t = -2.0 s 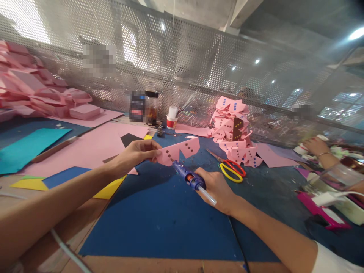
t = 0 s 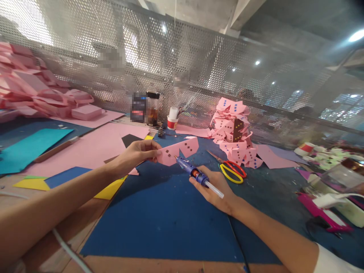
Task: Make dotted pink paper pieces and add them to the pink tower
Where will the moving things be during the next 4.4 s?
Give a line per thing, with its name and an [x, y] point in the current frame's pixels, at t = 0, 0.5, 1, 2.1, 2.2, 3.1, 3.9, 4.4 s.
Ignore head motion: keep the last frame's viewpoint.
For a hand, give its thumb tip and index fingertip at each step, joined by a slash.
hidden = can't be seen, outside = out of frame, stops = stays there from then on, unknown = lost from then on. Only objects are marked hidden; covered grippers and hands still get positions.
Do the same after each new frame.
dotted pink paper strip: [177, 149] [175, 145] [163, 132] [159, 131] [159, 131] [161, 133] [172, 144] [174, 144]
blue glue gun: [195, 173] [200, 164] [204, 157] [192, 151] [192, 150] [198, 149] [191, 174] [190, 174]
left hand: [164, 152]/[163, 153] [161, 150]/[160, 150] [152, 141]/[149, 141] [148, 138]/[145, 138] [149, 138]/[145, 139] [151, 140]/[147, 140] [160, 148]/[158, 148] [161, 150]/[160, 150]
right hand: [193, 182]/[194, 177] [193, 174]/[193, 177] [197, 166]/[197, 171] [188, 160]/[191, 164] [188, 160]/[191, 164] [192, 159]/[193, 163] [191, 182]/[190, 175] [191, 182]/[189, 174]

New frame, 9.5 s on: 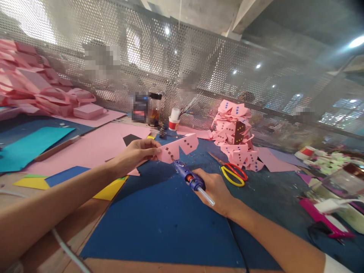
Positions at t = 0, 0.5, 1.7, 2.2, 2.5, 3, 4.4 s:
dotted pink paper strip: [177, 146] [178, 146] [175, 143] [181, 149] [189, 154] stops
blue glue gun: [189, 177] [192, 175] [199, 171] [208, 179] [204, 190] [201, 192] [198, 191]
left hand: [164, 151]/[161, 151] [163, 151]/[161, 151] [160, 149]/[159, 148] [167, 154]/[165, 154] [174, 160]/[172, 161] stops
right hand: [194, 184]/[191, 179] [192, 182]/[191, 176] [200, 177]/[198, 170] [211, 187]/[207, 179] [206, 197]/[204, 186] [206, 199]/[201, 189] [204, 200]/[201, 188]

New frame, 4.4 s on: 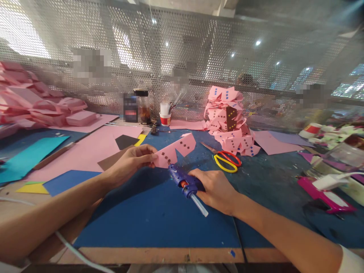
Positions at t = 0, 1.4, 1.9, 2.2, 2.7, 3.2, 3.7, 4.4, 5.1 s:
dotted pink paper strip: [175, 148] [168, 142] [166, 143] [169, 146] [169, 147] [170, 146] [179, 152] [197, 155] [203, 153]
blue glue gun: [184, 181] [196, 166] [194, 167] [195, 167] [199, 166] [200, 168] [201, 171] stops
left hand: [159, 156]/[158, 156] [153, 150]/[152, 151] [152, 149]/[151, 151] [154, 152]/[153, 152] [155, 153]/[154, 153] [155, 153]/[154, 153] [160, 156]/[160, 155] [178, 155]/[175, 158] [172, 152]/[175, 147]
right hand: [192, 189]/[188, 178] [201, 172]/[200, 165] [198, 176]/[204, 167] [201, 176]/[205, 167] [204, 174]/[209, 166] [205, 176]/[210, 169] [215, 153]/[214, 139] [226, 141]/[215, 140] [224, 143]/[216, 140]

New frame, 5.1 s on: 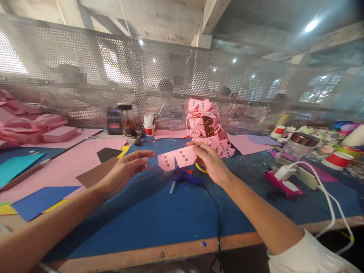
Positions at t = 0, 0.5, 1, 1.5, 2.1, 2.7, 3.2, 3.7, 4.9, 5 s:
dotted pink paper strip: [176, 157] [172, 157] [172, 157] [169, 158] [161, 148] [158, 147] [157, 146] [159, 147] stops
blue glue gun: [182, 176] [182, 176] [182, 176] [182, 176] [180, 172] [179, 169] [171, 170] [173, 175] [169, 180] [169, 179]
left hand: [150, 159]/[154, 155] [150, 161]/[156, 156] [149, 159]/[156, 154] [152, 163]/[152, 157] [147, 158]/[146, 152] [146, 156]/[144, 155] [145, 156]/[142, 157] [145, 157]/[142, 159] stops
right hand: [193, 147]/[188, 145] [193, 147]/[188, 145] [194, 147]/[189, 145] [192, 148]/[189, 144] [187, 179]/[187, 171] [192, 175]/[186, 166] [181, 176]/[174, 167] [183, 181]/[174, 172] [177, 185]/[173, 178] [177, 185]/[173, 178]

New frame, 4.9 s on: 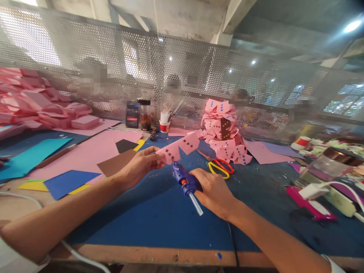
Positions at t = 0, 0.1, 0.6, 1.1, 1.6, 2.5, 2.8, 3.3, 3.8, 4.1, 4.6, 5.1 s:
dotted pink paper strip: [178, 146] [178, 146] [177, 145] [178, 146] [173, 142] [181, 153] [182, 159] [186, 159] [196, 151] [198, 152] [211, 139] [220, 134]
blue glue gun: [184, 180] [184, 179] [187, 176] [186, 177] [193, 169] [194, 181] stops
left hand: [166, 155]/[161, 156] [166, 155]/[161, 156] [165, 154]/[160, 156] [166, 155]/[162, 157] [161, 151]/[158, 153] [166, 157]/[164, 157] [166, 162]/[165, 162] [165, 163]/[168, 145] [166, 160]/[164, 139] [166, 159]/[163, 141] stops
right hand: [192, 186]/[189, 179] [192, 186]/[189, 179] [194, 184]/[190, 176] [193, 184]/[190, 176] [200, 177]/[196, 169] [206, 167]/[202, 160] [207, 157]/[201, 153] [213, 155]/[208, 153] [221, 149]/[217, 148] [224, 148]/[219, 147] [233, 143]/[227, 144] [234, 141]/[229, 144]

